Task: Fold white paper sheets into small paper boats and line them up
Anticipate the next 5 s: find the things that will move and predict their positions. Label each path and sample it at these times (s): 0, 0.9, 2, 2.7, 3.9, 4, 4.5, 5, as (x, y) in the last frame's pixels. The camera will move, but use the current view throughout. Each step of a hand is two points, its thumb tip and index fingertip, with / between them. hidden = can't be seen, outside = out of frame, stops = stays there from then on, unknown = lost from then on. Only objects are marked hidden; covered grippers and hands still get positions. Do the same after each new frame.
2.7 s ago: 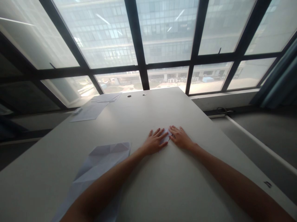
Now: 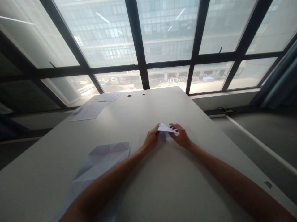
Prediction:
left hand: (159, 130)/(160, 123) (163, 137)/(167, 130) (163, 132)/(160, 122) (167, 142)/(172, 136) (165, 135)/(166, 135) (166, 136)/(167, 134) (164, 133)/(165, 135) (165, 137)/(166, 136)
right hand: (170, 132)/(169, 125) (173, 132)/(165, 125) (170, 132)/(172, 120) (173, 132)/(172, 127) (169, 135)/(167, 132) (170, 135)/(167, 135) (168, 138)/(166, 139) (169, 136)/(168, 140)

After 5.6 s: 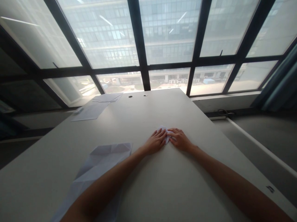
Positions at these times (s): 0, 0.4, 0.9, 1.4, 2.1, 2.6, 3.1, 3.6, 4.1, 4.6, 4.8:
small folded white paper: (167, 135) (167, 137) (170, 141) (170, 141) (168, 136) (167, 136) (167, 138) (169, 138) (167, 138) stops
left hand: (166, 141)/(168, 133) (166, 142)/(168, 132) (166, 148)/(172, 137) (167, 148)/(173, 137) (164, 140)/(166, 135) (163, 134)/(164, 136) (161, 133)/(162, 132) (166, 140)/(169, 133) (168, 142)/(168, 131) stops
right hand: (170, 139)/(166, 134) (169, 137)/(166, 134) (170, 135)/(167, 130) (171, 133)/(169, 128) (176, 135)/(170, 134) (172, 134)/(172, 136) (174, 133)/(171, 132) (173, 134)/(171, 134) (166, 142)/(165, 131) (165, 141)/(166, 131) (167, 139)/(169, 129)

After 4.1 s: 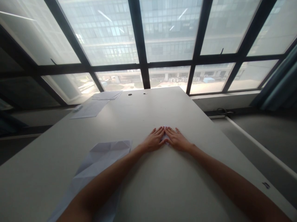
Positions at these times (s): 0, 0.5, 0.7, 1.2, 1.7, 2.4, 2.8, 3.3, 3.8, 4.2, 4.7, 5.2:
right hand: (165, 140)/(164, 129) (164, 139)/(165, 129) (166, 137)/(168, 127) (170, 131)/(172, 122) unknown

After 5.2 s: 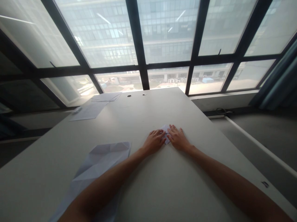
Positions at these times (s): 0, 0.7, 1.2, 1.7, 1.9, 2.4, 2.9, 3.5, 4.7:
small folded white paper: (166, 134) (167, 135) (170, 135) (169, 132) (169, 127) (168, 126) (166, 127) (167, 128) (168, 132)
left hand: (166, 139)/(167, 133) (165, 139)/(168, 133) (166, 141)/(171, 138) (163, 135)/(167, 128) (161, 130)/(160, 121) (161, 129)/(160, 123) (161, 129)/(160, 123) (161, 131)/(161, 126) (166, 140)/(168, 132)
right hand: (168, 135)/(167, 129) (170, 132)/(170, 128) (172, 133)/(172, 129) (172, 130)/(174, 122) (173, 127)/(178, 119) (171, 129)/(175, 120) (172, 127)/(172, 130) (171, 129)/(174, 123) (175, 134)/(169, 135)

